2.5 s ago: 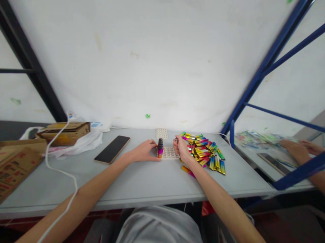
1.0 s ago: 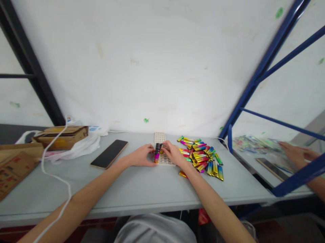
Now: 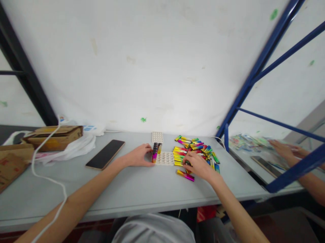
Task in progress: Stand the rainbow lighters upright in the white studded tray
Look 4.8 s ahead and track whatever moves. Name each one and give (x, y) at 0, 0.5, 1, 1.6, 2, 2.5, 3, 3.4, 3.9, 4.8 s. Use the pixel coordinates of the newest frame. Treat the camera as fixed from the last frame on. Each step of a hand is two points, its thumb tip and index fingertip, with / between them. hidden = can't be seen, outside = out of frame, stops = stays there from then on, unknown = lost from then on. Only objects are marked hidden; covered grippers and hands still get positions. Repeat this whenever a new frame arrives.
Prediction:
yellow rainbow lighter: (187, 162) (186, 148) (171, 141) (170, 147) (169, 147) (166, 147) (161, 150) stops
magenta rainbow lighter: hidden hidden hidden hidden hidden hidden hidden hidden (184, 143) (176, 138)
right hand: (184, 165)/(184, 165) (185, 148)/(184, 151) (175, 132)/(173, 137) (169, 136)/(171, 149) (168, 142)/(170, 151) (164, 142)/(164, 145) (161, 150)/(160, 151) (161, 148)/(166, 152) (184, 145)/(183, 142) (175, 140)/(176, 137)

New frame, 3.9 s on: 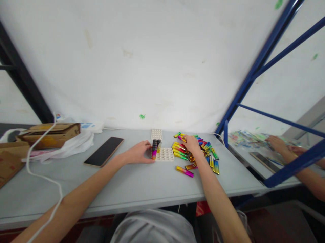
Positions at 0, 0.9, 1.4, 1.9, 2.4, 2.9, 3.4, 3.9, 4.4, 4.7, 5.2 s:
magenta rainbow lighter: (183, 140) (175, 134) (172, 144) (173, 143) (170, 141) (161, 147) stops
red-pink rainbow lighter: hidden hidden hidden hidden hidden hidden hidden (184, 138) (180, 136) (177, 137) (171, 140)
right hand: (183, 142)/(182, 138) (174, 136)/(175, 133) (169, 134)/(169, 144) (167, 139)/(170, 147) (166, 138)/(166, 144) (161, 147)/(164, 151) (158, 150)/(161, 149) (181, 142)/(182, 142) (179, 137)/(180, 138) (175, 133)/(177, 138) (166, 136)/(168, 143)

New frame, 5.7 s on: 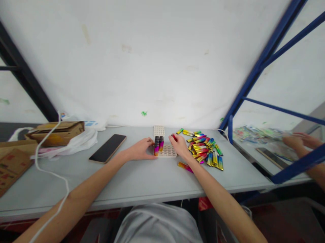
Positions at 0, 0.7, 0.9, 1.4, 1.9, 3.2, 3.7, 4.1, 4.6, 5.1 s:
red-pink rainbow lighter: (175, 138) (166, 146) (163, 146) (161, 147) (161, 147) (161, 147) (161, 147) (161, 147) hidden hidden
green-gold rainbow lighter: hidden hidden hidden hidden (188, 156) (177, 140) (172, 140) (164, 150) (162, 150) (161, 149)
right hand: (169, 136)/(173, 142) (166, 142)/(170, 148) (163, 145)/(166, 150) (171, 141)/(173, 145) (185, 156)/(187, 156) (172, 138)/(175, 144) (168, 139)/(171, 145) (162, 149)/(168, 154) (161, 151)/(164, 150) (175, 135)/(177, 140)

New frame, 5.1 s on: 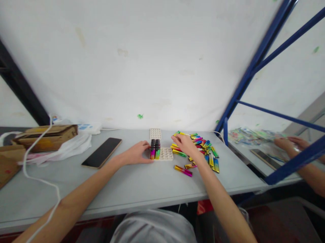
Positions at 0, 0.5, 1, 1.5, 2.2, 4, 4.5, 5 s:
gold rainbow lighter: hidden (181, 135) (181, 136) (175, 134) (170, 142) (161, 146) stops
yellow rainbow lighter: hidden hidden hidden (177, 146) hidden (176, 145) (178, 137) (173, 143)
right hand: (172, 138)/(174, 143) (182, 135)/(181, 134) (180, 138)/(179, 138) (174, 132)/(173, 134) (169, 133)/(170, 145) (174, 144)/(175, 144) (175, 136)/(175, 136) (170, 135)/(169, 142)

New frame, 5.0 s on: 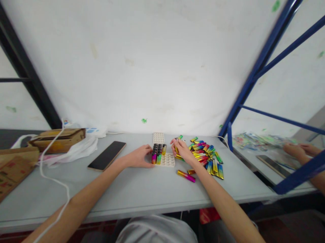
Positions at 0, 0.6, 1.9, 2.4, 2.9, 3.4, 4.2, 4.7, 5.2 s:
yellow rainbow lighter: (176, 148) (177, 145) (164, 151) stops
red-gold rainbow lighter: hidden hidden hidden (179, 154) (180, 148) (172, 144) (177, 148) stops
right hand: (173, 139)/(172, 146) (172, 143)/(175, 149) (164, 150)/(167, 155) (179, 147)/(180, 149) (177, 150)/(178, 149) (173, 143)/(173, 144) (174, 140)/(170, 147) (172, 145)/(174, 152) (170, 145)/(173, 150)

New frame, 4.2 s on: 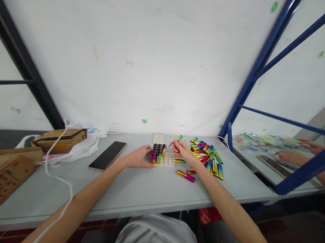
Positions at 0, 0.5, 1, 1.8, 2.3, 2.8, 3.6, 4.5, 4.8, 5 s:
red-gold rainbow lighter: (176, 148) (177, 147) (175, 147) (164, 153) (164, 153) (164, 153) (164, 153) (164, 153) (164, 153) hidden
green-yellow rainbow lighter: (180, 161) hidden hidden hidden (181, 159) (182, 142) (179, 143) (173, 155) (167, 157) (165, 157)
right hand: (174, 141)/(170, 147) (171, 145)/(174, 152) (169, 145)/(172, 151) (162, 154)/(166, 155) (183, 162)/(183, 159) (180, 138)/(181, 143) (174, 142)/(177, 149) (169, 151)/(177, 156) (166, 156)/(174, 161) (163, 156)/(169, 159)

